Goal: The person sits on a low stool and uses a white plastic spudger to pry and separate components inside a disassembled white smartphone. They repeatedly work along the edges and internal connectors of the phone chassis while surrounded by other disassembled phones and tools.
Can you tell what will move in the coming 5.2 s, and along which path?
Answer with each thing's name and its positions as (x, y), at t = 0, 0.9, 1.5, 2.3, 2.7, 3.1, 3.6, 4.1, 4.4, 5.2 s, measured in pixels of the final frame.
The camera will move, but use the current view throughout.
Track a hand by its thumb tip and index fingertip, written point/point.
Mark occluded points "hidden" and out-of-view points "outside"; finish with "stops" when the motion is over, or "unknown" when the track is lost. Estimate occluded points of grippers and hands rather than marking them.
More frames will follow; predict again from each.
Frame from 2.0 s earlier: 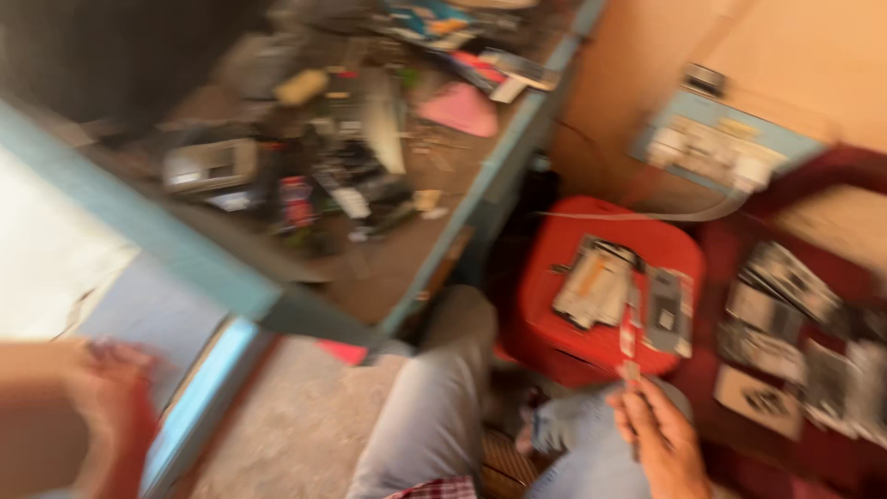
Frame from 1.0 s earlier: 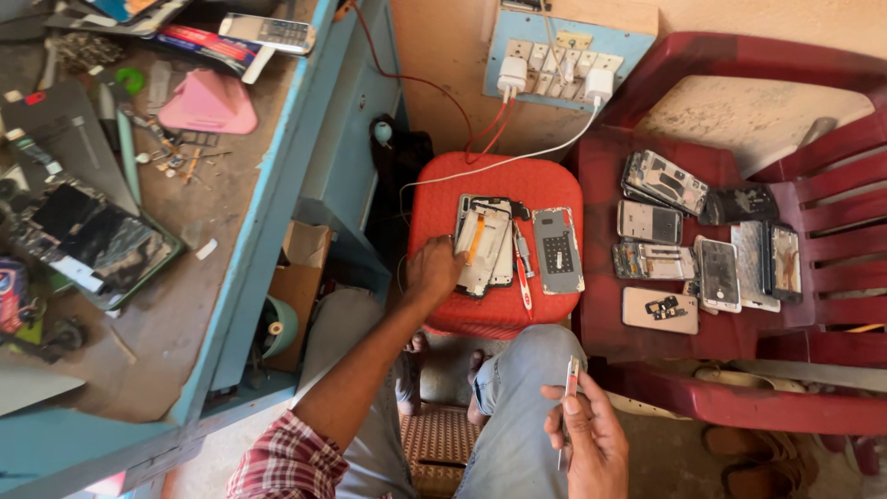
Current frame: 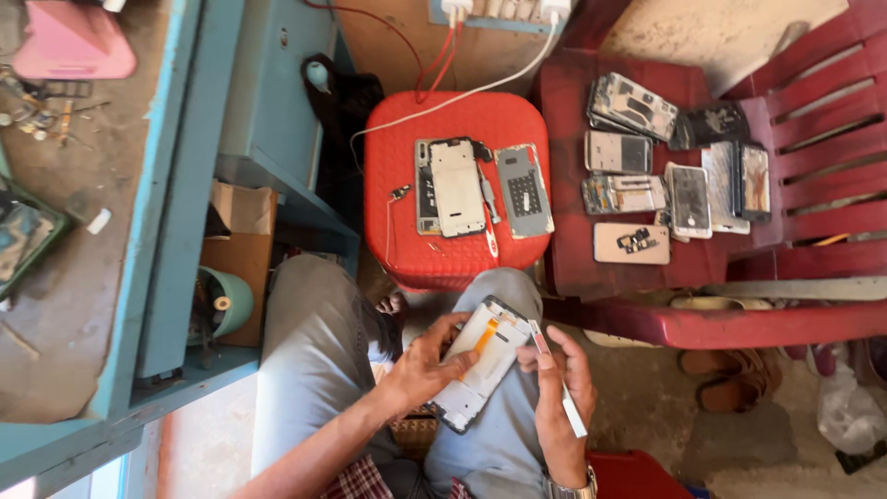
right hand: (546, 358)/(546, 339) (534, 356)/(543, 338) (536, 352)/(543, 337) (535, 353)/(541, 338) (529, 353)/(537, 337) (526, 354)/(534, 338) (531, 352)/(539, 336) stops

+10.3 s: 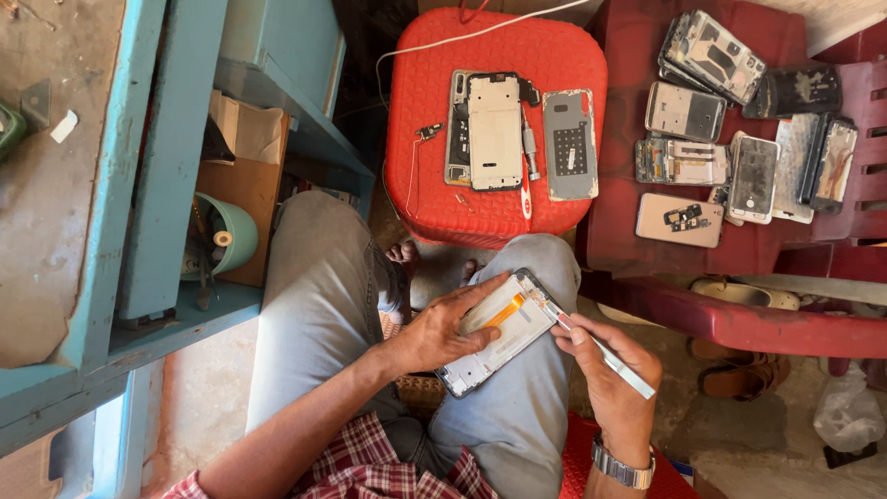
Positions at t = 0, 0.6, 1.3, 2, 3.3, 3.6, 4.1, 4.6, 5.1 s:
white phone chassis with orange flex cable: (498, 333) (497, 333) (508, 349) stops
slim silver-white pry tool: (604, 353) (609, 344) (593, 372) stops
left hand: (496, 337)/(505, 271) (496, 337)/(503, 272) (507, 351)/(494, 290) stops

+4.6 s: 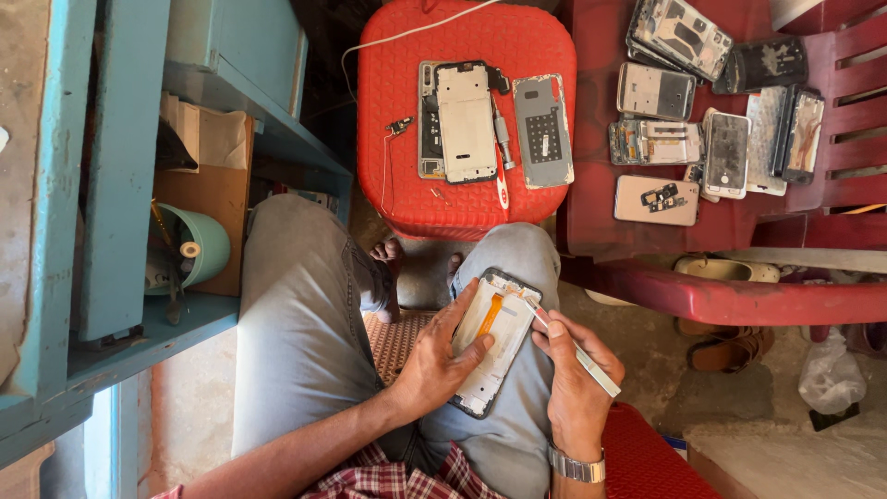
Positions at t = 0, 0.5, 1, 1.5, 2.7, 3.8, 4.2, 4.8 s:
white phone chassis with orange flex cable: (489, 341) (489, 340) (479, 333) (474, 330) stops
left hand: (489, 341)/(468, 282) (488, 341)/(469, 282) (478, 336)/(478, 273) (476, 333)/(483, 272) stops

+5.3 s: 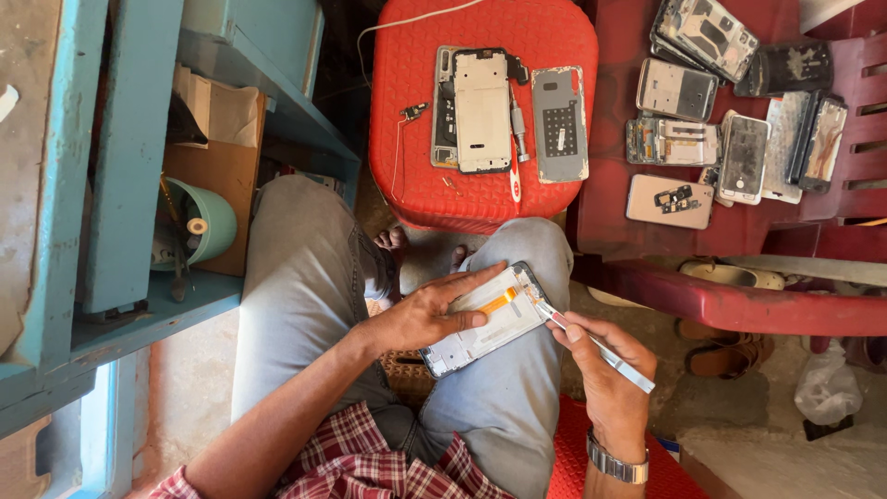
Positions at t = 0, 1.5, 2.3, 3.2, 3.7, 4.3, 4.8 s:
slim silver-white pry tool: (599, 349) (599, 349) (598, 351) (593, 350) (585, 357) stops

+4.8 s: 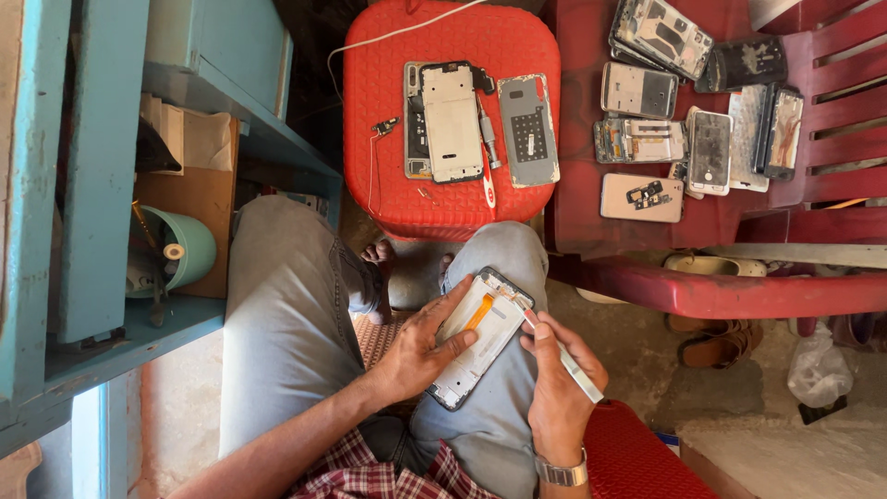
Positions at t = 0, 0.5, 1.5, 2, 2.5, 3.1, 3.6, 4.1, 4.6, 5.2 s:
white phone chassis with orange flex cable: (477, 338) (477, 339) (475, 339) (476, 343) (475, 343) (473, 341) (473, 341) (474, 341) (388, 302) (341, 310)
slim silver-white pry tool: (564, 356) (563, 356) (531, 331) (548, 324) (537, 316) (538, 318) (538, 322) (540, 319) (575, 282) (471, 184)
left hand: (473, 338)/(465, 278) (474, 338)/(463, 277) (466, 348)/(450, 293) (468, 349)/(453, 294) (468, 349)/(454, 295) (467, 347)/(451, 293) (467, 347)/(453, 292) (467, 347)/(453, 292) (386, 303)/(372, 262) (335, 312)/(332, 282)
right hand: (542, 329)/(541, 315) (545, 334)/(544, 318) (501, 305)/(515, 297) (504, 304)/(503, 303) (505, 306)/(501, 312) (501, 311)/(508, 304) (502, 305)/(499, 308) (504, 307)/(501, 310) (530, 280)/(526, 288) (455, 195)/(453, 210)

